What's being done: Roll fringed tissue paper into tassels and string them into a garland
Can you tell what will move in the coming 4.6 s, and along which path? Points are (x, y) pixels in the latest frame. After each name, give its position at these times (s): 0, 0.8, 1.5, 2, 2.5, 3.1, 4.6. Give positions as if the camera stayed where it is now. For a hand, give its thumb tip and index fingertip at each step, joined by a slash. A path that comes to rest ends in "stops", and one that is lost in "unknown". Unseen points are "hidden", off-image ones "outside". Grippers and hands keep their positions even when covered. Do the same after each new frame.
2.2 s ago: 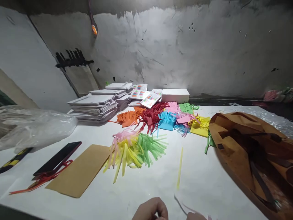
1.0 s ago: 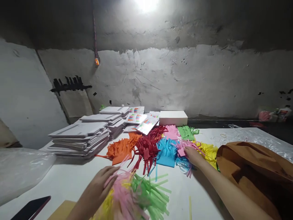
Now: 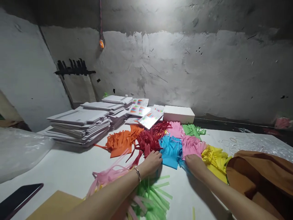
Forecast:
left hand: (163, 165)/(161, 164) (162, 165)/(161, 162) (168, 172)/(168, 171) (161, 173)/(164, 174) (159, 162)/(165, 152) (159, 164)/(163, 156) (168, 160)/(166, 158)
right hand: (182, 165)/(183, 160) (170, 166)/(172, 165) (169, 166)/(170, 163) (169, 167)/(171, 165) (168, 170)/(169, 165) stops

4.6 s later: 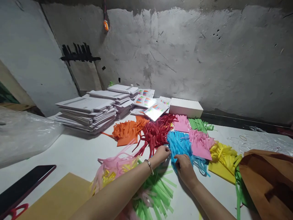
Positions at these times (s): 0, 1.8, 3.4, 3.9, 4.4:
stack of blue fringed tissue: (179, 147) (180, 148) (179, 135) (180, 124) (183, 137)
left hand: (174, 152)/(172, 150) (176, 164)/(176, 160) (179, 126)/(178, 126) (181, 108)/(180, 107) (206, 181)/(209, 159)
right hand: (172, 161)/(174, 158) (175, 168)/(172, 164) unknown

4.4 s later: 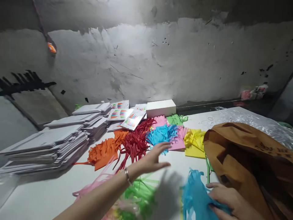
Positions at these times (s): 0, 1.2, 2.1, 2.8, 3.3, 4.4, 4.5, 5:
blue fringed tissue sheet: (201, 199) outside outside outside outside outside outside outside
left hand: (172, 168)/(174, 149) outside outside outside outside outside outside outside
right hand: (208, 211)/(204, 209) outside outside outside outside outside outside outside

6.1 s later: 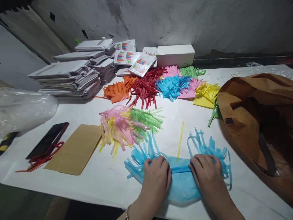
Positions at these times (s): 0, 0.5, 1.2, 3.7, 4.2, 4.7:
blue fringed tissue sheet: (180, 169) (177, 170) (184, 174) outside outside outside
brown fabric bag: (263, 128) (263, 128) (263, 128) (263, 128) (266, 131) (283, 134)
left hand: (168, 168)/(170, 171) (172, 171)/(173, 175) (173, 170)/(174, 173) outside (277, 155)/(280, 160) (285, 166)/(283, 165)
right hand: (192, 163)/(189, 166) (180, 172)/(179, 176) (200, 180)/(191, 176) unknown

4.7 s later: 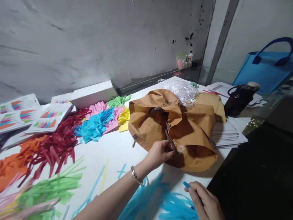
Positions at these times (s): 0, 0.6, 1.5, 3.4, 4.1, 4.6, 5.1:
blue fringed tissue sheet: (189, 197) outside outside outside outside stops
blue fringed tissue sheet: (140, 200) (140, 200) (140, 200) hidden (170, 185) (162, 204) (170, 200)
brown fabric bag: (172, 128) (184, 121) stops
left hand: (174, 154)/(173, 154) outside outside outside outside outside outside
right hand: (191, 190)/(186, 191) outside outside unknown

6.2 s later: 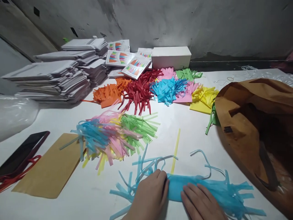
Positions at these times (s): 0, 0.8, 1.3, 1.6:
blue fringed tissue sheet: (178, 187) (177, 194) (175, 188) (173, 189)
left hand: (165, 180)/(166, 186) (164, 199)/(167, 199) (160, 184)/(161, 193) (161, 182)/(161, 191)
right hand: (195, 204)/(183, 195) (192, 203)/(188, 199) (190, 185)/(195, 195) (187, 194)/(181, 189)

